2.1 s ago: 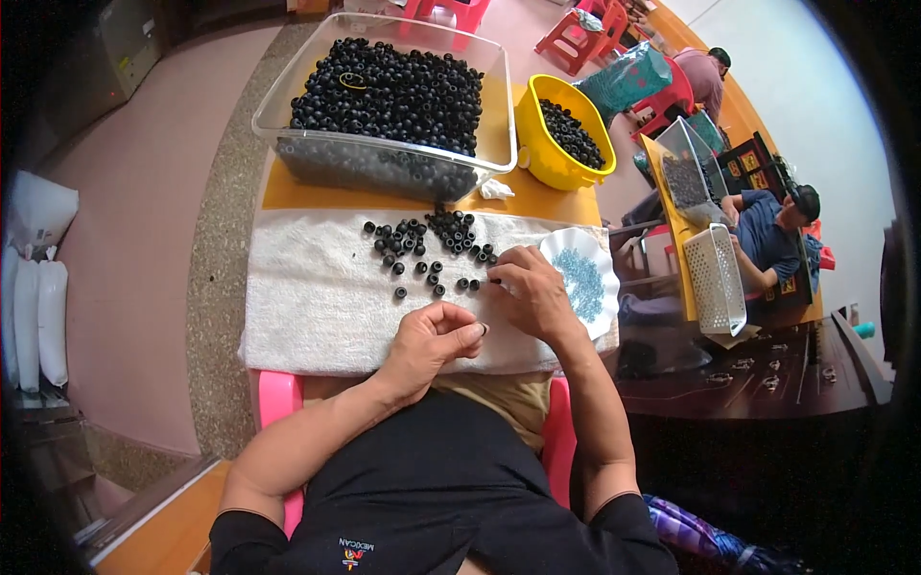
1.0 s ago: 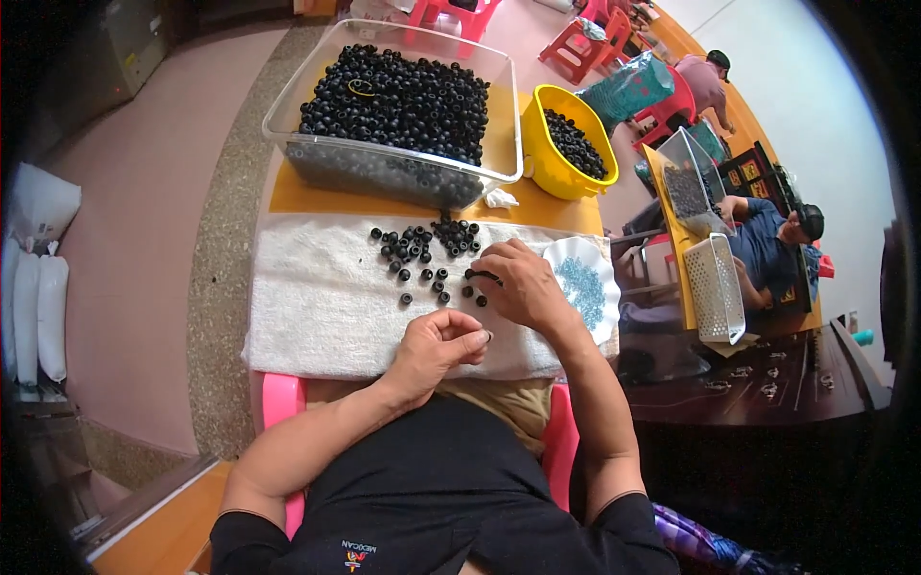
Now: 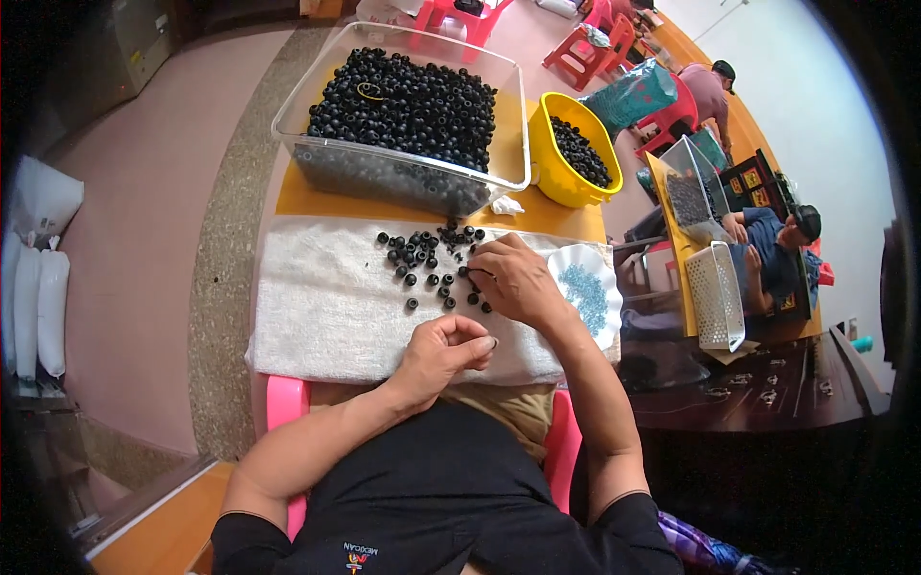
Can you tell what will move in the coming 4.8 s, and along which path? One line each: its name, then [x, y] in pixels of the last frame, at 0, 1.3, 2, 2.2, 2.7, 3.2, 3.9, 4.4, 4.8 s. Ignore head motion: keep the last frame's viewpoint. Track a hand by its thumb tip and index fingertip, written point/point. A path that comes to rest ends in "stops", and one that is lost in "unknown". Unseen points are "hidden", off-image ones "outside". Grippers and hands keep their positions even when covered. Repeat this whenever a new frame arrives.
right hand: [482, 276]/[475, 265] [492, 303]/[491, 291] [494, 338]/[494, 331] [496, 337]/[492, 332] [498, 338]/[491, 337] [503, 339]/[498, 333] [500, 343]/[496, 342] [499, 349]/[496, 347] [495, 346]/[497, 333]

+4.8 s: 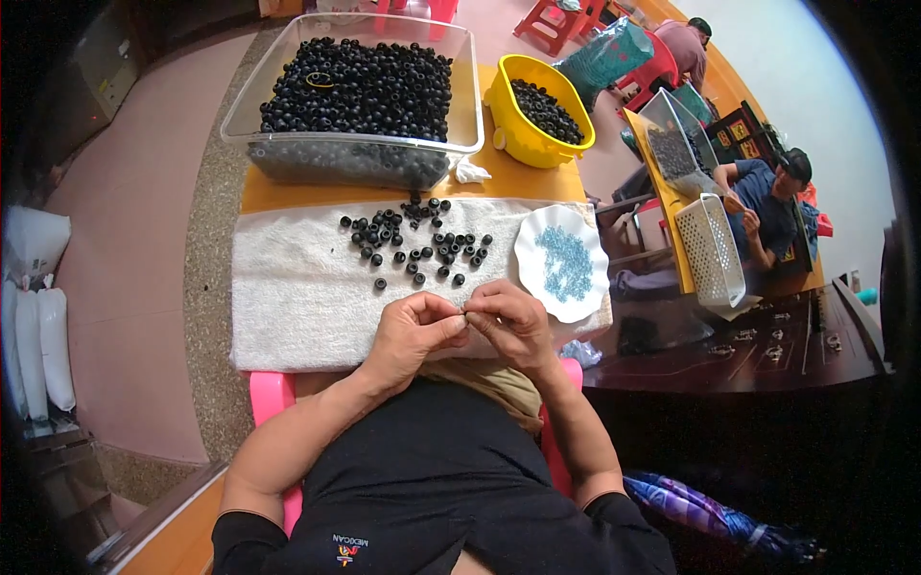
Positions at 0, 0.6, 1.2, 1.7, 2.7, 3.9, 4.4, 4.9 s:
small black plastic bead: [463, 312] [468, 311] [471, 312] [469, 316] [520, 246] hidden hidden hidden
right hand: [470, 319]/[470, 305] [465, 328]/[475, 300] [473, 321]/[491, 287] [469, 328]/[483, 290] [522, 254]/[521, 238] [430, 266]/[426, 253] [436, 248]/[430, 236] [436, 249]/[427, 239]

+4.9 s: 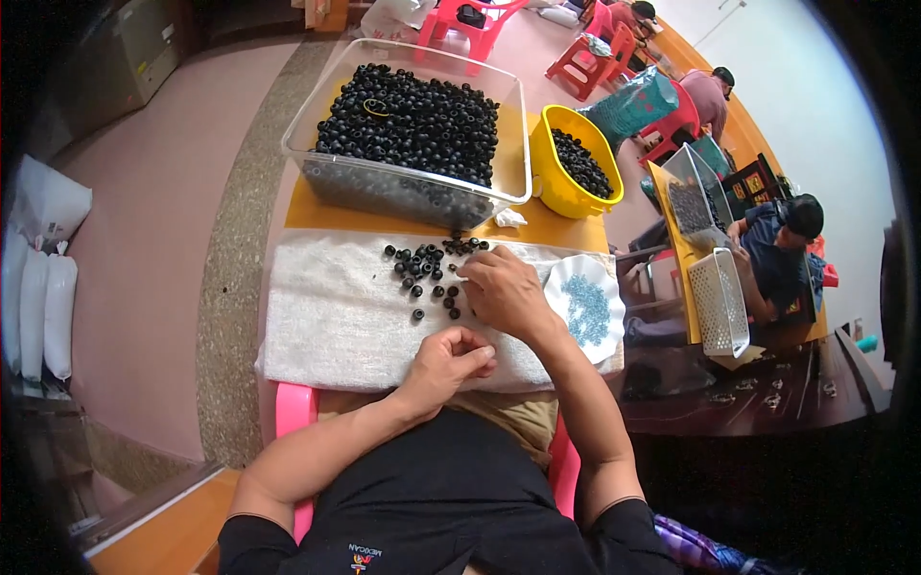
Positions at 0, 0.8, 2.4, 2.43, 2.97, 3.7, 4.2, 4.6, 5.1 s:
right hand: [472, 287]/[463, 276] [467, 306]/[467, 300] [560, 334]/[563, 322] [566, 331]/[569, 319] [568, 320]/[568, 313] [565, 315]/[565, 315] [567, 316]/[564, 312] [574, 309]/[572, 304] [572, 316]/[574, 309]

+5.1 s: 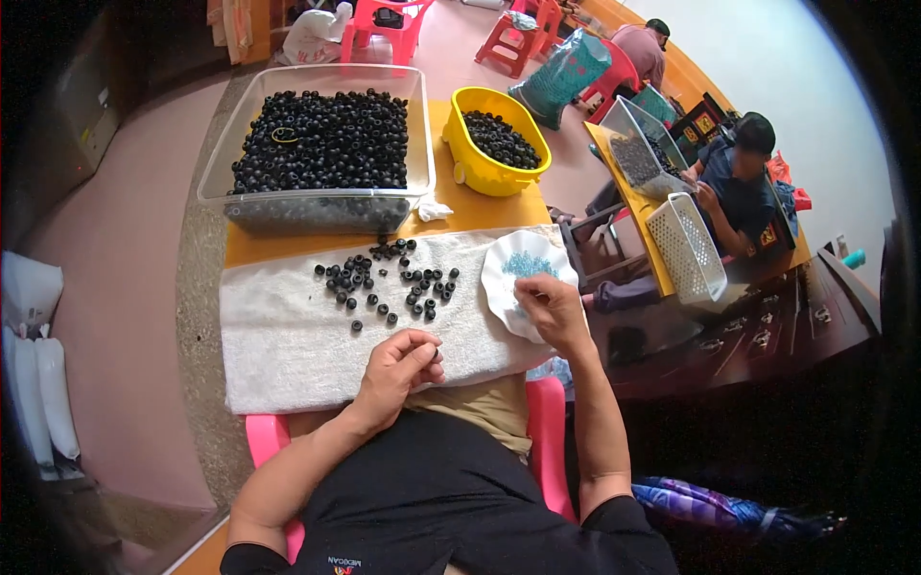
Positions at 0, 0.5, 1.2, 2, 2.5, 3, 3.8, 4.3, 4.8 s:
small black plastic bead: [436, 349] hidden hidden hidden hidden hidden [471, 352] [464, 356] [462, 356]
left hand: [428, 343]/[438, 343] [469, 334]/[477, 333] [504, 332]/[504, 336] [503, 316]/[501, 324] [505, 310]/[501, 306] [486, 343]/[489, 335] [465, 356]/[466, 348] [461, 361]/[459, 351] [459, 365]/[453, 356]
right hand: [520, 294]/[520, 287] [526, 302]/[528, 293] [512, 336]/[510, 331] [532, 313]/[534, 306] [542, 310]/[541, 301] [509, 341]/[506, 335] [480, 353]/[479, 344] [472, 359]/[468, 353] [466, 361]/[463, 359]

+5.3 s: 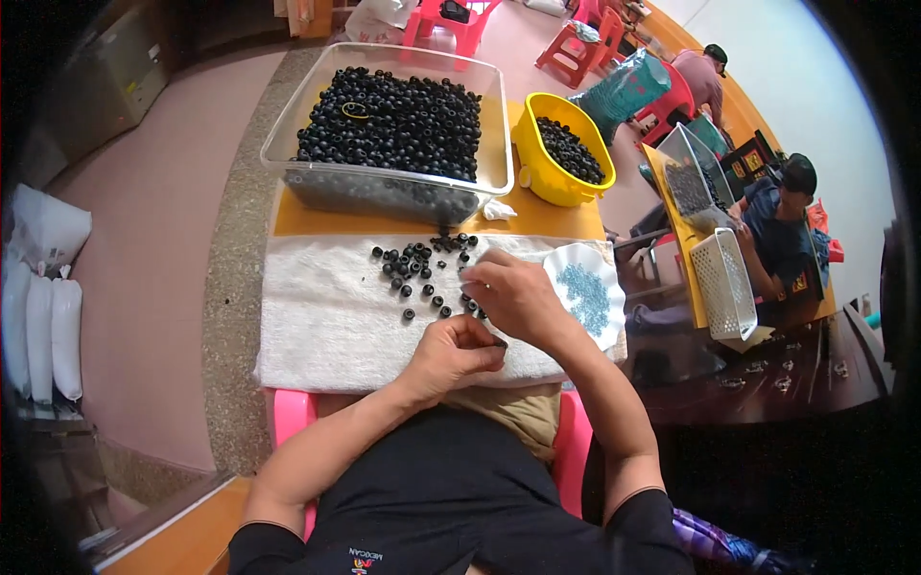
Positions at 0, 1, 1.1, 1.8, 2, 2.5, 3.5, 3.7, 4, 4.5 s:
right hand: [474, 289]/[471, 280] [446, 277]/[449, 272] [447, 278]/[448, 273] [501, 330]/[499, 330] [506, 338]/[502, 339] [506, 344]/[502, 343] [509, 347]/[513, 339] [511, 348]/[513, 340] [511, 357]/[512, 339] [502, 355]/[511, 336]

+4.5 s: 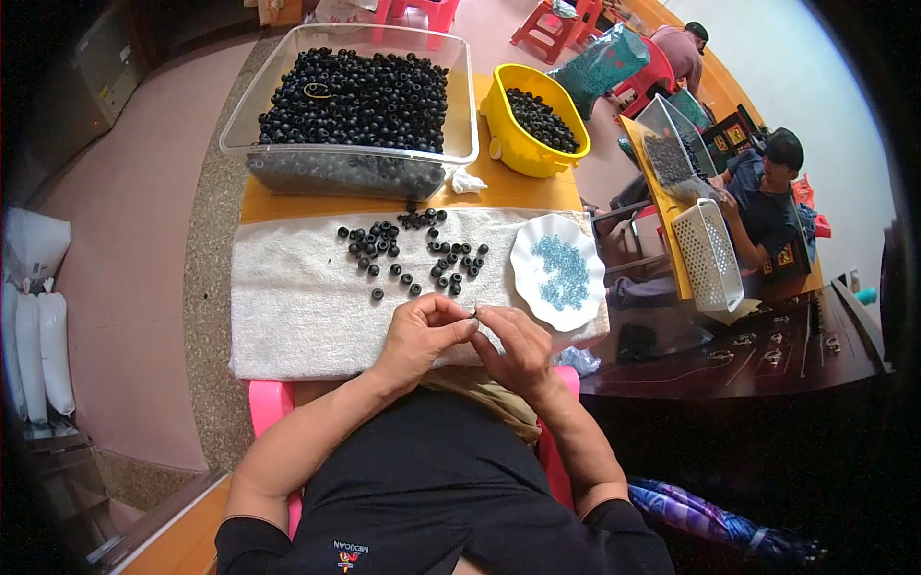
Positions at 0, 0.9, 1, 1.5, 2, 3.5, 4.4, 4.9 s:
small black plastic bead: [473, 316] [476, 318] [476, 319] [476, 325] [474, 324] [529, 252] hidden hidden
small black plastic bead: hidden hidden hidden hidden hidden [473, 272] [475, 279] [475, 323]
right hand: [477, 332]/[484, 312] [475, 328]/[488, 305] [475, 329]/[489, 305] [476, 334]/[477, 312] [474, 338]/[473, 309] [524, 256]/[522, 247] [480, 289]/[480, 278] [481, 338]/[481, 315]

